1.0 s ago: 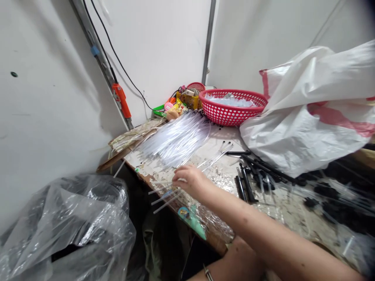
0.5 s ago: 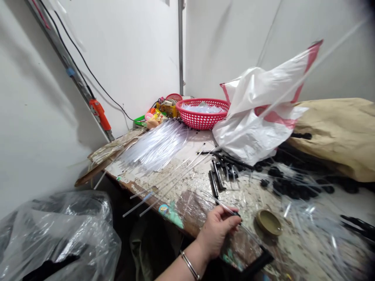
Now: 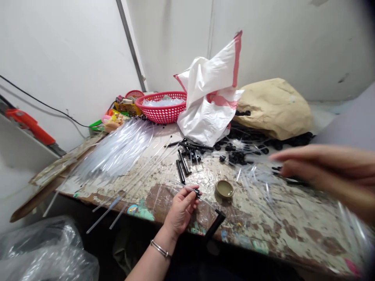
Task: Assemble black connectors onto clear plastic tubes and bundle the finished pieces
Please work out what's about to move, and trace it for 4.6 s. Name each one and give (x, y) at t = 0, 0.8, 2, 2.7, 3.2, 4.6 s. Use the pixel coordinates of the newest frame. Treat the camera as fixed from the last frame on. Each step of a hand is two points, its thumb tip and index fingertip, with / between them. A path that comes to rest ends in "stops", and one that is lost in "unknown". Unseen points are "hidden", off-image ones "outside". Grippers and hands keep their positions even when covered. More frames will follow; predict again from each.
long clear plastic tube: hidden (237, 190) (214, 199) (211, 203) (210, 202) (356, 223)
black plastic connector: (197, 193) (204, 199) (199, 196) (201, 198) (203, 200) (330, 173)
left hand: (196, 193)/(197, 187) (207, 203)/(205, 193) (200, 200)/(199, 190) (202, 202)/(202, 192) (205, 204)/(203, 194) (204, 193)/(200, 185)
right hand: (272, 171)/(261, 161) (241, 190)/(238, 193) (220, 198)/(216, 201) (217, 203)/(211, 204) (213, 203)/(207, 206) (338, 170)/(336, 175)

